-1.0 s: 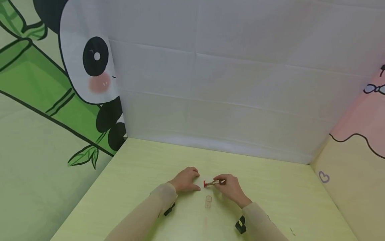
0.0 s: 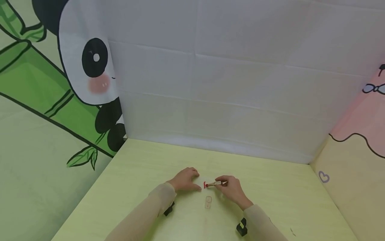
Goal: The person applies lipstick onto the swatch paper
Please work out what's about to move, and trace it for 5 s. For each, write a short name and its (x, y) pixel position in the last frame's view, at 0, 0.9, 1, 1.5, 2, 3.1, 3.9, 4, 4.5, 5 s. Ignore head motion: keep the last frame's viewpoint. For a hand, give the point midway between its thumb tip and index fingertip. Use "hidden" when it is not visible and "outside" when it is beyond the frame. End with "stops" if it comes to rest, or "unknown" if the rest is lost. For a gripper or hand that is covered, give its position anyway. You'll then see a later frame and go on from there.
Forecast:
left hand: (195, 181) (195, 177) (195, 177) (197, 176) (199, 173) (205, 183) (209, 183) stops

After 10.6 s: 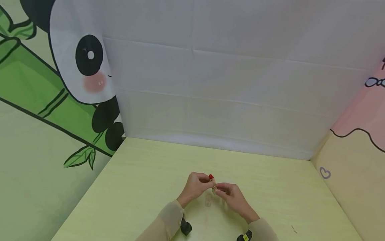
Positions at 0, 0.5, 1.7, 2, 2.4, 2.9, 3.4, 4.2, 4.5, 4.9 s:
red lipstick in gold tube: (214, 183) (214, 184) (211, 188) (214, 184) (221, 174) (220, 177) (220, 178) (219, 179) stops
left hand: (209, 182) (210, 181) (206, 185) (209, 183) (217, 173) (215, 176) (215, 176) (214, 177) stops
right hand: (209, 187) (208, 188) (204, 191) (207, 189) (214, 179) (213, 182) (214, 184) (210, 182) stops

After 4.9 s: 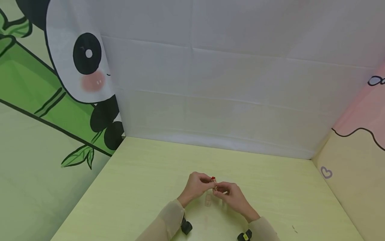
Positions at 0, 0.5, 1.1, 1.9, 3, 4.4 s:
red lipstick in gold tube: (215, 185) (213, 188) (216, 186) (217, 184) (221, 187) (222, 190)
clear lipstick cap: (208, 200) (208, 200) (208, 200) (208, 200) (208, 198) (205, 187)
left hand: (211, 183) (207, 185) (210, 183) (211, 181) (205, 197) (205, 188)
right hand: (208, 188) (205, 192) (209, 191) (211, 185) (217, 189) (216, 190)

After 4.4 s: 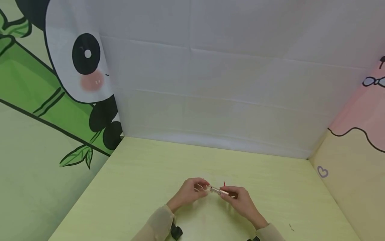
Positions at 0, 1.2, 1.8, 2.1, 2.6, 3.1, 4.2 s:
red lipstick in gold tube: (220, 191) (219, 193) (220, 194) (219, 194) (216, 197) (216, 202) (216, 204)
clear lipstick cap: (203, 188) (210, 190) (212, 191) (212, 192) (213, 193) (216, 198) (216, 199)
left hand: (203, 189) (205, 188) (207, 189) (208, 189) (210, 192) (213, 199) (211, 202)
right hand: (214, 191) (210, 191) (210, 192) (210, 192) (206, 198) (209, 204) (208, 205)

